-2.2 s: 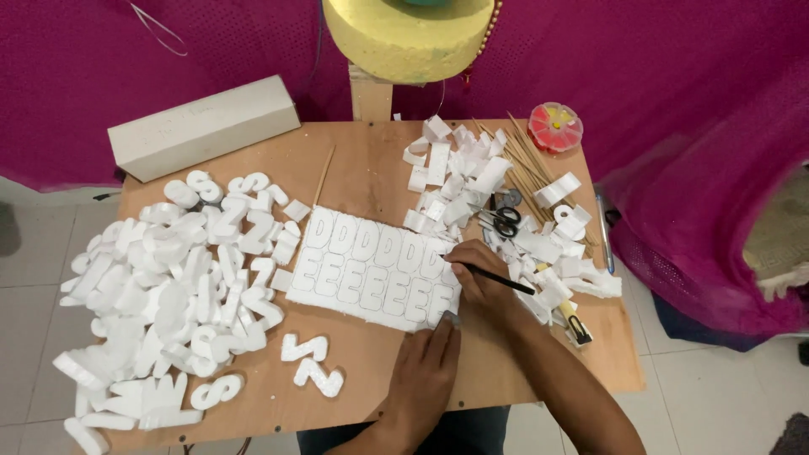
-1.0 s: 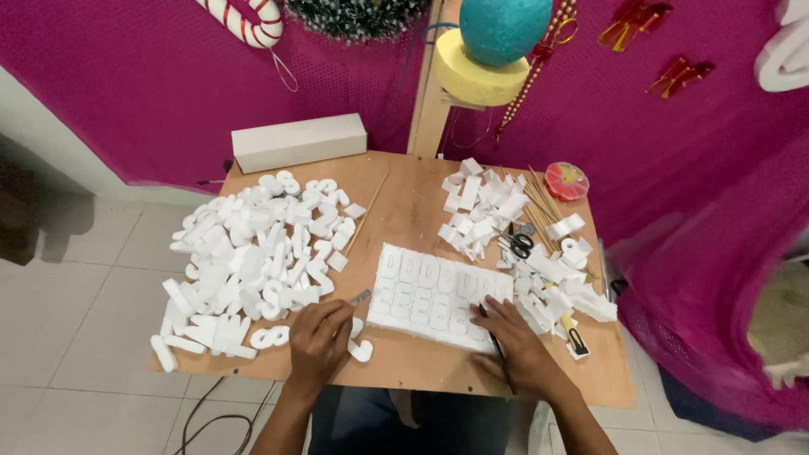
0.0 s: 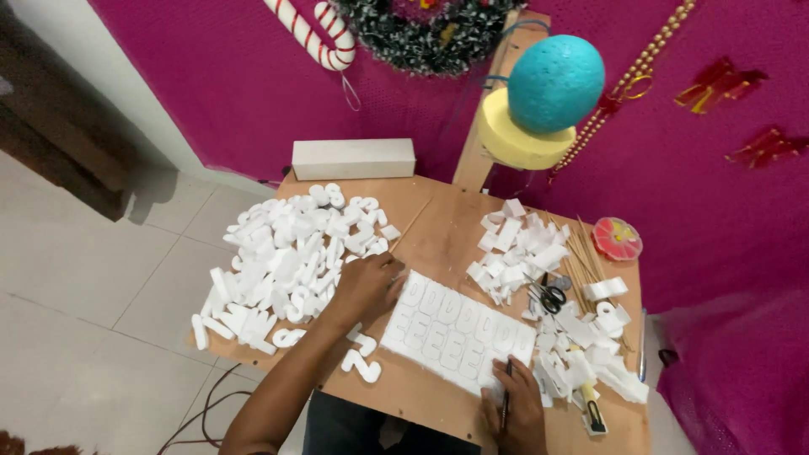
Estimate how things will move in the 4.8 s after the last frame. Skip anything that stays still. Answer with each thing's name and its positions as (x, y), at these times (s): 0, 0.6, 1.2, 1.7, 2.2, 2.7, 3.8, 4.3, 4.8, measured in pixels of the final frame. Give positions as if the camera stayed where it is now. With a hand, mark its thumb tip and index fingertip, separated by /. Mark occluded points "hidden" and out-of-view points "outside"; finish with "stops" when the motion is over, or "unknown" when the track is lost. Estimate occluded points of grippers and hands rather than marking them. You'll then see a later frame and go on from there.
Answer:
black pen: (506, 398) (504, 398) (519, 343) (605, 348) (560, 275) (543, 264) (467, 312) (478, 324) (473, 319)
left hand: (401, 277)/(400, 270) (404, 297)/(400, 292) (394, 301)/(400, 284) (392, 291)/(397, 279) (399, 300)/(409, 296) (390, 295)/(401, 290) (435, 317)/(443, 300) (421, 282)/(423, 276) (424, 287)/(427, 283)
right hand: (485, 390)/(494, 371) (486, 388)/(500, 366) (512, 308)/(507, 298) (583, 328)/(588, 312) (545, 274)/(557, 277) (527, 265)/(545, 263) (436, 308)/(454, 312) (482, 308)/(467, 310) (477, 306)/(467, 311)

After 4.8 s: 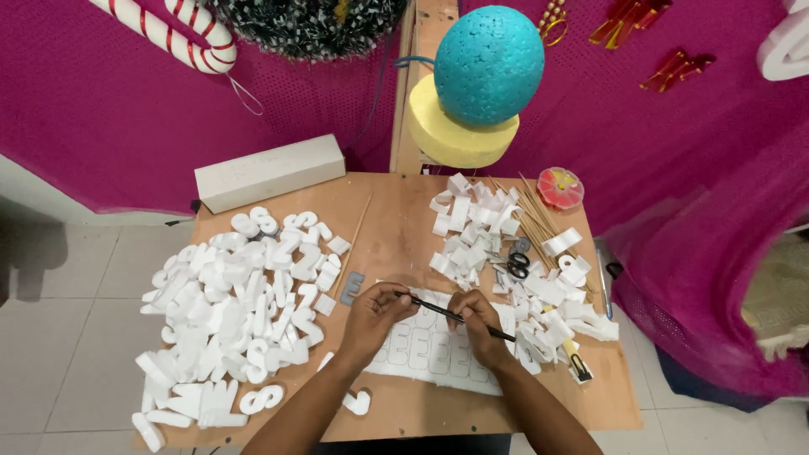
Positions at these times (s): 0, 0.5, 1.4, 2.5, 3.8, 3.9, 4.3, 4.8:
black pen: (465, 320) (473, 336) (538, 291) (531, 239) (522, 240) stops
black pen cap: (410, 298) (429, 322) hidden hidden hidden hidden hidden hidden
black-handled scissors: (516, 264) (516, 264) (516, 264) (516, 264) (550, 234) (550, 228) (516, 249) (516, 251)
left hand: (408, 298)/(408, 291) (427, 324)/(427, 318) (418, 323)/(426, 318) (415, 323)/(420, 321) (412, 321)/(418, 319) (412, 319)/(418, 318) (398, 305)/(404, 301) (387, 295)/(392, 292)
right hand: (468, 306)/(457, 313) (463, 316)/(437, 320) (545, 285)/(530, 272) (527, 220)/(523, 222) (534, 246)/(547, 230) (531, 241)/(550, 230) (510, 237)/(535, 234) (518, 240)/(534, 239)

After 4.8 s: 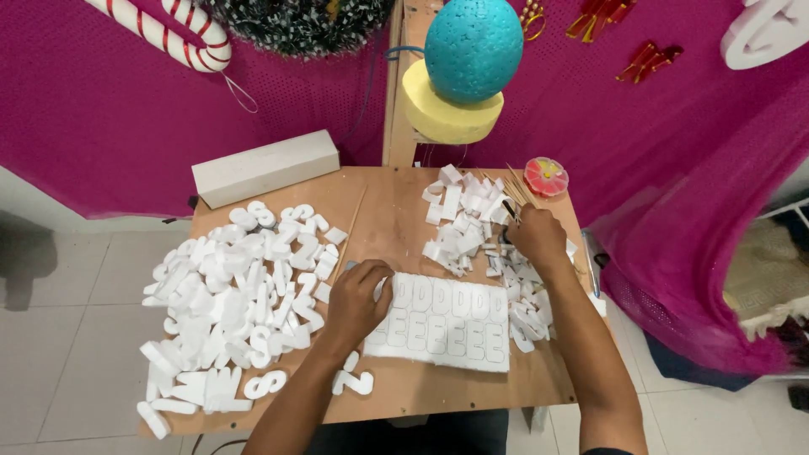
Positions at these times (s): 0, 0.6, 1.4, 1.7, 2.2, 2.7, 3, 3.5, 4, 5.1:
white foam sheet with traced letters: (439, 321) (436, 319) (433, 316) (419, 311) (410, 321) (406, 303) (397, 307) (385, 296) (427, 323) (478, 360)
left hand: (387, 278)/(392, 274) (375, 281)/(377, 271) (367, 273)/(374, 263) (369, 282)/(374, 255) (373, 295)/(367, 272) (359, 269)/(359, 253) (337, 264)/(341, 241) (342, 254)/(323, 232) (348, 265)/(349, 257) (392, 291)/(389, 294)
right hand: (510, 225)/(525, 223) (453, 342)/(462, 289) (449, 331)/(456, 283) (448, 316)/(449, 282) (439, 323)/(445, 289) (442, 310)/(447, 279) (423, 338)/(438, 291) (415, 322)/(416, 281) (445, 314)/(440, 284) (499, 351)/(469, 319)

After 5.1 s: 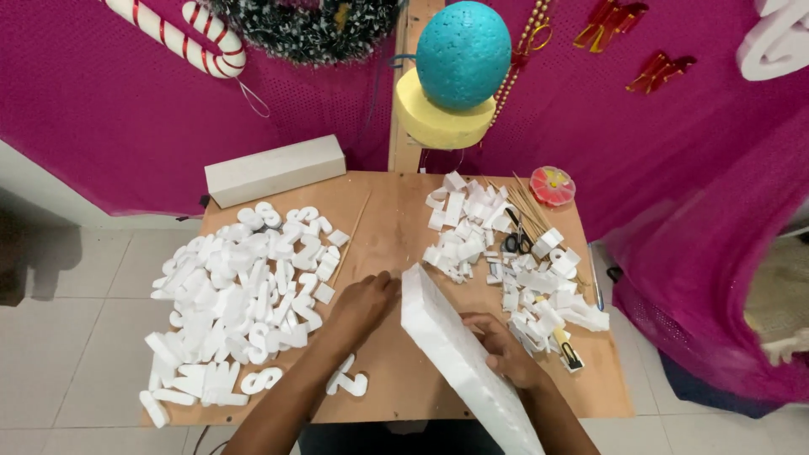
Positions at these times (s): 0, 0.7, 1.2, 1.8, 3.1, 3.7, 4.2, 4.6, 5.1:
white foam sheet with traced letters: (470, 367) (443, 367) (388, 309) (372, 290) (373, 285) (376, 285) (379, 285) stops
left hand: (389, 295)/(386, 297) (418, 307)/(422, 310) (357, 297)/(337, 272) (349, 265)/(325, 243) (356, 275)/(331, 252) (359, 278)/(335, 252) stops
right hand: (491, 359)/(463, 325) (470, 364)/(452, 329) (412, 309)/(418, 279) (402, 305)/(404, 277) (403, 300)/(405, 272) stops

